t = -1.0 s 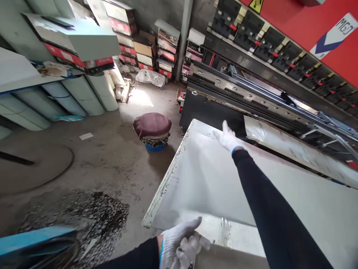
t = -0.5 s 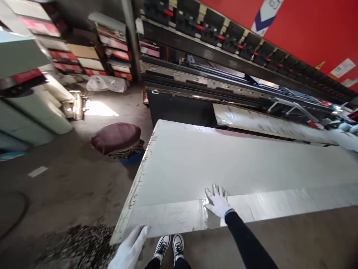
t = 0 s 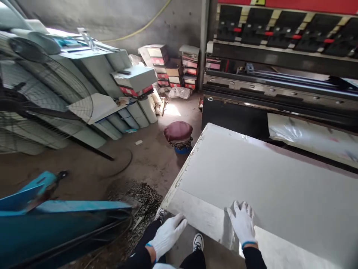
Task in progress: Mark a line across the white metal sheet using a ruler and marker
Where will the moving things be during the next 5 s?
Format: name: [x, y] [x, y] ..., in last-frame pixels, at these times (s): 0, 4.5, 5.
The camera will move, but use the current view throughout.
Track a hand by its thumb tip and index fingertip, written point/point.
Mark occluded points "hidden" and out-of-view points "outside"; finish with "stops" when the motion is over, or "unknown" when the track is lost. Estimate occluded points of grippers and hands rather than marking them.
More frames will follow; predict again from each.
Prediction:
steel ruler: hidden [227, 142] [226, 124]
left hand: [187, 220]/[187, 223] [218, 138]/[218, 139] [214, 118]/[215, 121]

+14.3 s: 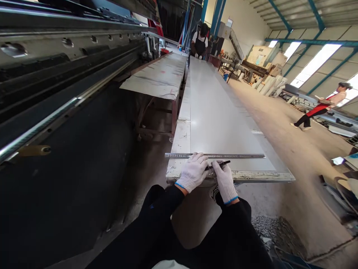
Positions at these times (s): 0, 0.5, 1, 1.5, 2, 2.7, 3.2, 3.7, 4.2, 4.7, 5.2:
steel ruler: [215, 155] [215, 155] [215, 155] [215, 155] [215, 155] [215, 155] [223, 157] [221, 164] [231, 163] [239, 163] [238, 163]
black marker pen: [218, 165] [227, 173] [233, 178] [234, 181] [230, 181] [252, 170] [222, 158] [231, 161] [241, 164] [245, 164] [245, 162]
small black marker cap: hidden hidden hidden hidden hidden [208, 185] [205, 166] [211, 170] [216, 174] [225, 175] [225, 175]
left hand: [211, 170]/[208, 165] [214, 176]/[209, 178] [220, 184]/[215, 183] [227, 188]/[221, 200] [214, 190]/[210, 194] [215, 189]/[212, 191] [208, 168]/[205, 164] [215, 175]/[214, 163] [220, 175]/[217, 163] [227, 176]/[224, 164] [228, 176]/[225, 165]
right hand: [214, 161]/[214, 165] [220, 168]/[219, 175] [233, 171]/[229, 178] [232, 176]/[227, 183] [231, 173]/[223, 182] [254, 166]/[252, 169] [220, 162]/[216, 157] unknown

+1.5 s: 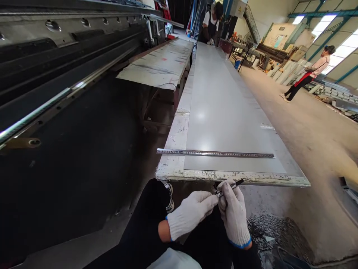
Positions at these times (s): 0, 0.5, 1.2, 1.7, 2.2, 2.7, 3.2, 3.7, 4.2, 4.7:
steel ruler: [215, 153] [215, 153] [215, 153] [221, 156] [217, 165] [230, 163] [240, 164] stops
black marker pen: [229, 188] [226, 187] [254, 177] [220, 158] [231, 161] [243, 165] [247, 165] stops
small black marker cap: hidden hidden [197, 191] [198, 167] [205, 172] [211, 176] [222, 177] [222, 178] [221, 178] [217, 177]
left hand: [219, 197]/[210, 210] [205, 195]/[202, 199] [204, 197]/[202, 198] [201, 169]/[198, 164] [209, 177]/[209, 163] [215, 177]/[213, 163] [224, 179]/[222, 164] [224, 179]/[222, 166] [224, 179]/[223, 166] [219, 178]/[218, 165]
right hand: [226, 183]/[221, 189] [226, 179]/[217, 187] [256, 172]/[254, 175] [218, 162]/[213, 155] unknown

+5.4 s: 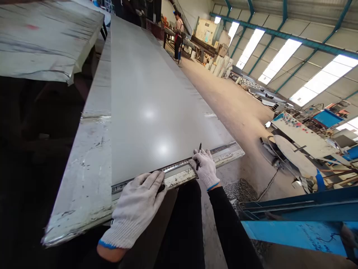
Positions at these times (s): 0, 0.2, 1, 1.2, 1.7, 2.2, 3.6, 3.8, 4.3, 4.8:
steel ruler: [185, 162] [186, 162] [178, 163] stops
black marker pen: [199, 156] [199, 157] [222, 156] [222, 152] [219, 155] [203, 157] [202, 157] [201, 158] [208, 159] [204, 156]
right hand: [190, 160]/[193, 162] [190, 160]/[192, 162] [213, 152]/[216, 149] [214, 149]/[215, 152] [209, 152]/[211, 153] [193, 159]/[195, 160] [195, 154]/[194, 152] [195, 154]/[194, 152] [199, 157]/[197, 156] [194, 157]/[195, 161]

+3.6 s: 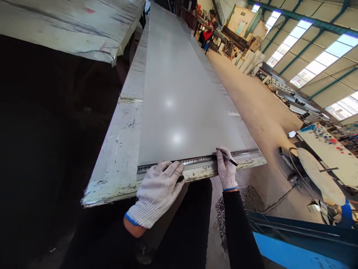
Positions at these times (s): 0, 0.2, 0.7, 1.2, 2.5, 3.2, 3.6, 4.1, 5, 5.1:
steel ruler: [201, 159] [201, 159] [202, 159] [202, 159] [202, 159] [201, 159] [202, 159] [202, 159] [198, 168] [198, 169]
black marker pen: [225, 157] [224, 157] [232, 161] [227, 156] [227, 156] [227, 156] [226, 156] [227, 156] [189, 160] [187, 160]
small black marker cap: [181, 179] [180, 179] [182, 177] [183, 176] [183, 176] [183, 176] [183, 176] [180, 177] [160, 187] [157, 188]
left hand: [182, 177]/[183, 164] [181, 177]/[183, 164] [184, 174]/[185, 161] [184, 175]/[185, 162] [184, 175]/[185, 161] [185, 174]/[186, 161] [184, 175]/[186, 162] [182, 176]/[184, 163] [168, 189]/[170, 174] [158, 189]/[161, 175]
right hand: [219, 152]/[217, 150] [219, 153]/[217, 149] [222, 157]/[220, 155] [217, 156]/[216, 159] [216, 155]/[216, 159] [216, 156]/[215, 160] [216, 156]/[215, 160] [218, 156]/[217, 159] [177, 157]/[179, 159] [176, 157]/[177, 159]

